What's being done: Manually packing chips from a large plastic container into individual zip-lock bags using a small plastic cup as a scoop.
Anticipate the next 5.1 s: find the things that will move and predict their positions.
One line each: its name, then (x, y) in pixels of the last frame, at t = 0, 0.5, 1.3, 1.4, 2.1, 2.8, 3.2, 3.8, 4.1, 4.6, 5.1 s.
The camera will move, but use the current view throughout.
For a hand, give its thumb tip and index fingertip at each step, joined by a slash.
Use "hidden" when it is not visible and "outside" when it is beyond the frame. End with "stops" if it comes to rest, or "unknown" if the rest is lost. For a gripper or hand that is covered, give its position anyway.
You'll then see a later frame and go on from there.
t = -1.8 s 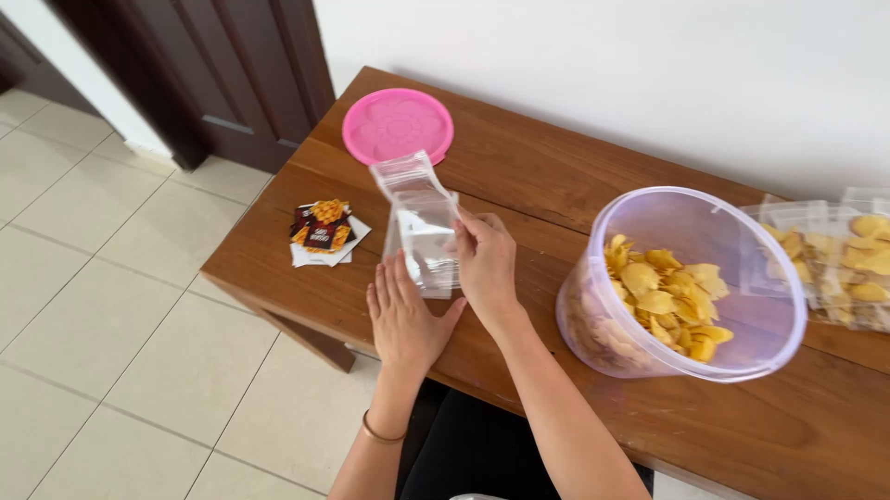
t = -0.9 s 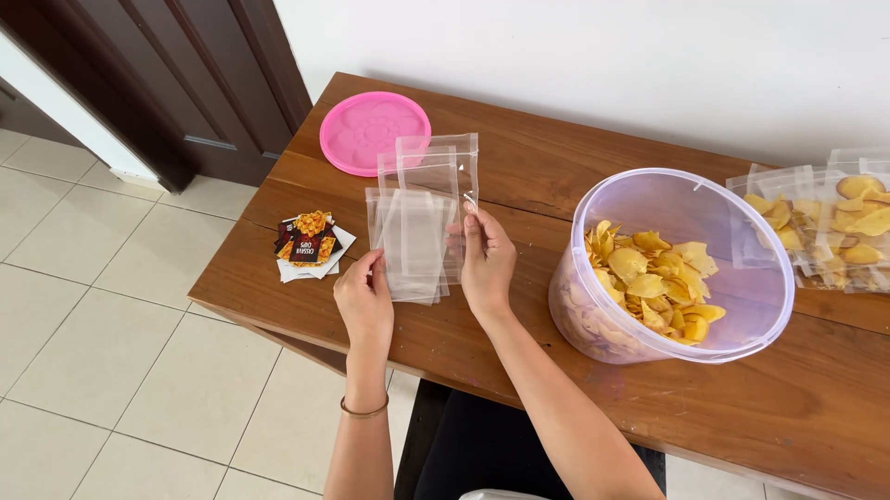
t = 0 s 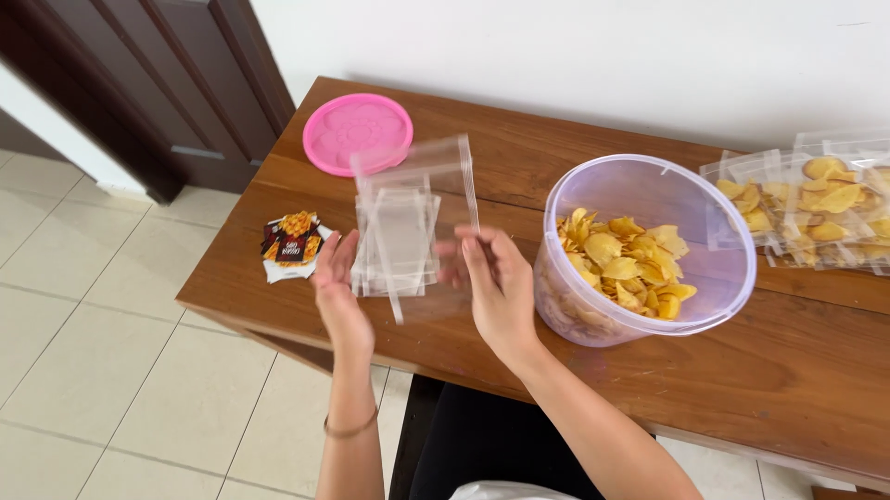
clear zip-lock bag: (421, 225) (531, 367) (592, 387) (632, 399) (652, 425) (640, 421) (628, 417) (587, 367) (546, 359) (567, 376) (548, 351)
left hand: (311, 270)/(335, 234) (541, 338)/(560, 324) (670, 425)/(617, 447) (679, 423)/(604, 441) (690, 472)/(636, 468) (690, 493)/(647, 478) (680, 485)/(639, 493) (575, 397)/(549, 431) (528, 384)/(520, 427) (645, 439)/(646, 400) (602, 371)/(625, 338)
right hand: (471, 242)/(455, 232) (623, 384)/(598, 343) (639, 440)/(652, 434) (632, 444)/(667, 444) (671, 454)/(679, 440) (667, 470)/(684, 446) (656, 474)/(663, 443) (600, 386)/(623, 403) (568, 372)/(606, 396) (601, 410)/(557, 384) (602, 375)/(641, 392)

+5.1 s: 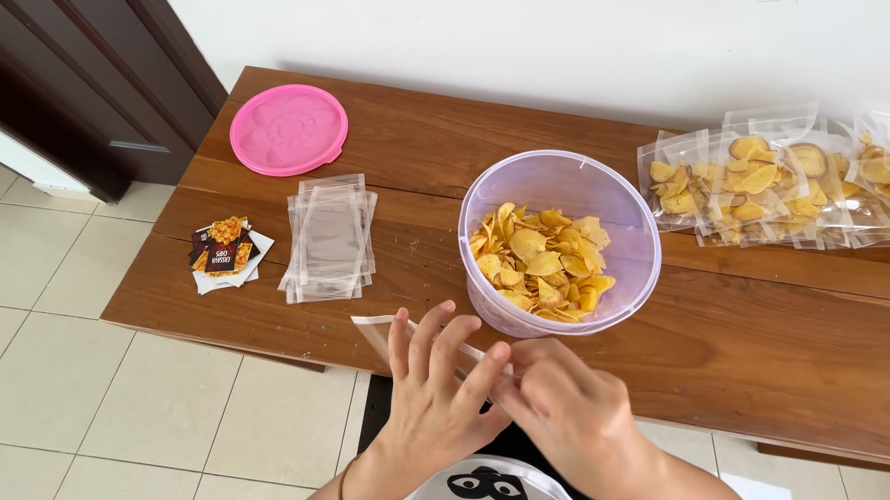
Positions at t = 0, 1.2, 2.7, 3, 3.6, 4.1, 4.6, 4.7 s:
clear zip-lock bag: (442, 358) (436, 321) (427, 252) (443, 256) (443, 251) (435, 228) stops
pointed yellow chip: hidden hidden hidden hidden hidden (520, 201) (484, 214) hidden
left hand: (504, 371)/(503, 346) (468, 319)/(460, 278) (497, 256)/(467, 194) (496, 267)/(449, 188) (480, 278)/(457, 188) (492, 232)/(460, 166) (482, 227)/(475, 162) (483, 233)/(485, 171)
right hand: (494, 379)/(528, 394) (538, 273)/(539, 265) (480, 258)/(487, 254) (501, 241)/(461, 208) (537, 227)/(569, 231) (529, 206)/(535, 169) (493, 246)/(472, 237) (488, 246)/(488, 259)

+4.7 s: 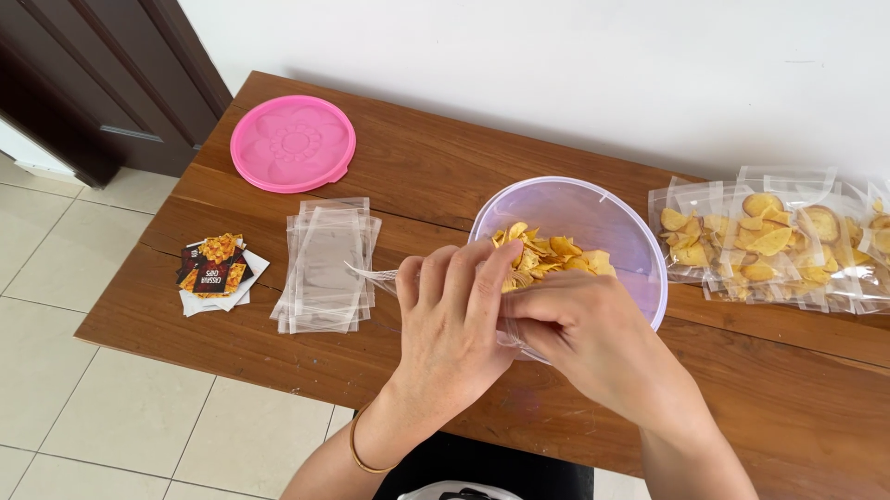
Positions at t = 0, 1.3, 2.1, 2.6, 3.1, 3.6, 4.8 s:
clear zip-lock bag: (445, 292) (464, 294) (462, 293) (464, 290) (464, 291) (471, 287) (458, 290)
oval yellow chip: hidden hidden hidden hidden (526, 249) (559, 259) hidden
left hand: (498, 297)/(510, 242) (521, 327)/(494, 229) (524, 303)/(510, 227) (518, 320)/(498, 228) (512, 313)/(502, 229) (522, 301)/(508, 223) (531, 301)/(539, 231)
right hand: (505, 319)/(504, 331) (535, 281)/(541, 263) (522, 297)/(501, 281) (510, 248)/(501, 236) (545, 268)/(528, 258) (583, 259)/(584, 242) (526, 294)/(491, 270)

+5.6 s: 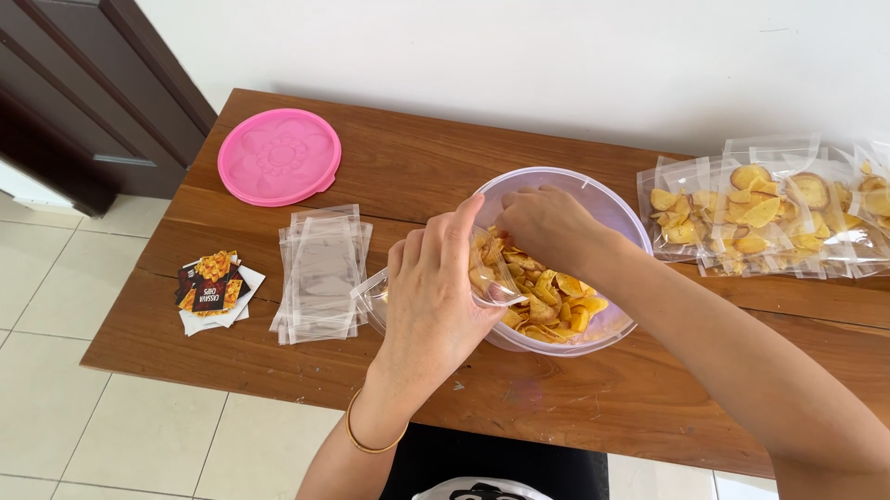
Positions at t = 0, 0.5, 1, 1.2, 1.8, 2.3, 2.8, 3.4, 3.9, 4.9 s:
clear zip-lock bag: (438, 285) (439, 289) (439, 287) (444, 281) (446, 272) (440, 272) (462, 266) (473, 263) (490, 252) (479, 243)
clear bag with white label: hidden hidden hidden hidden hidden (809, 446) (809, 446) (521, 458) (719, 440) (729, 444)
clear bag with white label: hidden hidden hidden hidden hidden (634, 336) (634, 336) (634, 336) (634, 336) (664, 391)
broad yellow chip: hidden (538, 279) (565, 257) (539, 267) (540, 270) (520, 268) (495, 259) (503, 256) (503, 249) (481, 236)
left hand: (484, 288)/(475, 202) (495, 290)/(486, 201) (502, 289)/(497, 203) (511, 302)/(506, 196) (523, 284)/(526, 207) (494, 250)/(532, 212) (499, 262)/(492, 183) (516, 274)/(500, 180) (515, 264)/(506, 173) (517, 269)/(459, 158)
right hand: (515, 234)/(517, 243) (551, 273)/(540, 269) (578, 253)/(563, 230) (559, 263)/(553, 242) (557, 266)/(559, 247) (527, 240)/(530, 239) (681, 257)/(664, 246) (520, 470)/(501, 416) (646, 433)/(668, 437) (656, 390)/(675, 377)

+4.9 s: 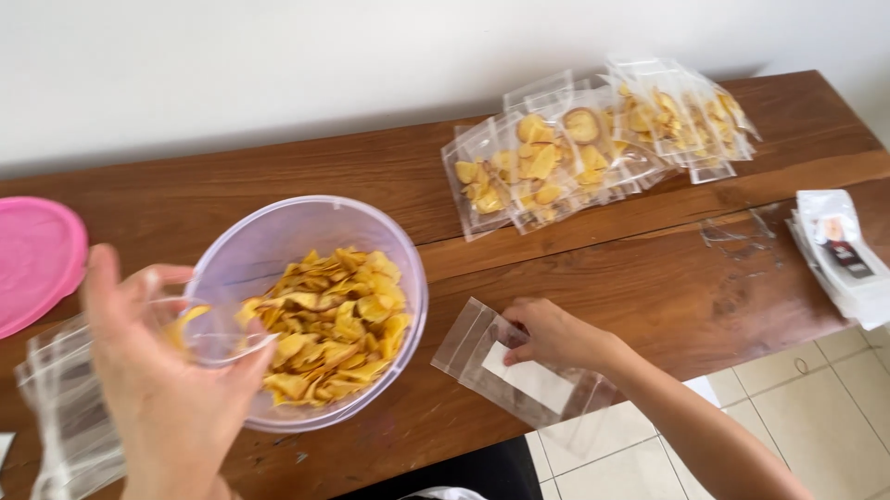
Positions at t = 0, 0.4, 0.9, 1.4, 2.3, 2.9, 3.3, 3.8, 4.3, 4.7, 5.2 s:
clear zip-lock bag: (188, 333) (173, 335) (186, 328) (184, 328) (164, 375) (135, 394) (172, 398) (170, 398) (165, 395) (145, 409) (168, 372)
clear bag with white label: (567, 396) (828, 287) (846, 249) (850, 247) hidden hidden hidden hidden hidden hidden hidden
clear bag with white label: (508, 364) (824, 279) (843, 245) (847, 242) hidden hidden hidden hidden hidden hidden hidden
broad yellow chip: (188, 324) (161, 333) (179, 329) (176, 329) hidden hidden hidden hidden hidden hidden hidden
pale yellow chip: hidden hidden hidden hidden hidden hidden hidden (326, 305) (222, 379) hidden hidden
left hand: (264, 336)/(105, 246) (232, 322)/(167, 281) (249, 319)/(92, 239) (256, 322)/(82, 228) (295, 345)/(160, 283) (238, 374)/(17, 261) (263, 388)/(97, 297) (286, 376)/(120, 295) (320, 367)/(130, 308) (281, 343)/(103, 312) (188, 481)/outside
right hand: (502, 365)/(514, 345) (858, 260)/(840, 237) (784, 231)/(823, 212) (815, 223)/(852, 210) (229, 334)/(188, 347) (143, 384)/(143, 361) (364, 263)/(371, 281) (335, 287)/(312, 263) (233, 351)/(232, 331) (220, 350)/(222, 370) (247, 262)/(194, 199)

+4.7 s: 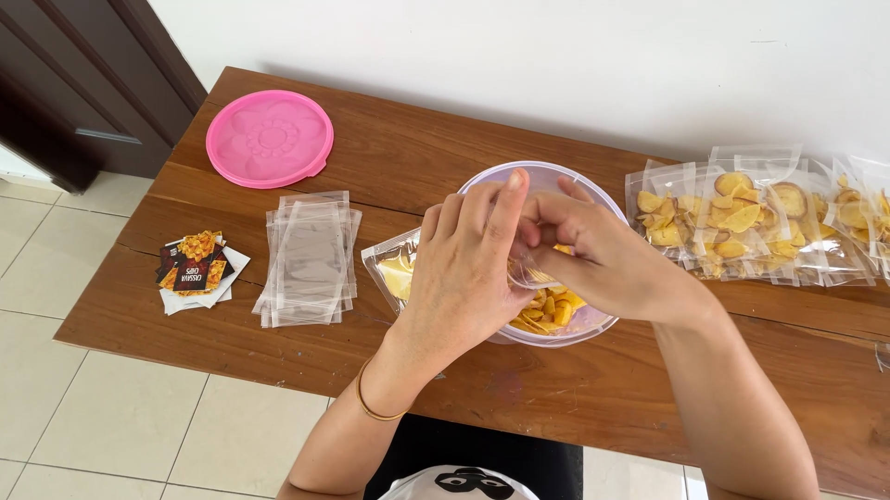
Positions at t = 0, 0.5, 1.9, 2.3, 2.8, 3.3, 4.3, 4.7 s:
clear zip-lock bag: (445, 267) (514, 240) (477, 264) (487, 268) (518, 306) (512, 341) (507, 351) (506, 368)
curved brown-edged chip: hidden hidden hidden hidden (646, 163) (596, 190) (550, 288) (537, 338)
left hand: (520, 268)/(520, 177) (500, 321)/(429, 145) (481, 234)/(498, 222) (484, 247)/(501, 226) (516, 292)/(529, 280) (537, 360)/(573, 262) (536, 387)/(579, 278) (518, 346)/(572, 291)
right hand: (527, 245)/(532, 258) (608, 183)/(598, 126) (542, 271)/(538, 256) (552, 258)/(556, 253) (664, 169)/(686, 133) (616, 195)/(651, 144) (565, 278)/(566, 267) (548, 330)/(541, 363)

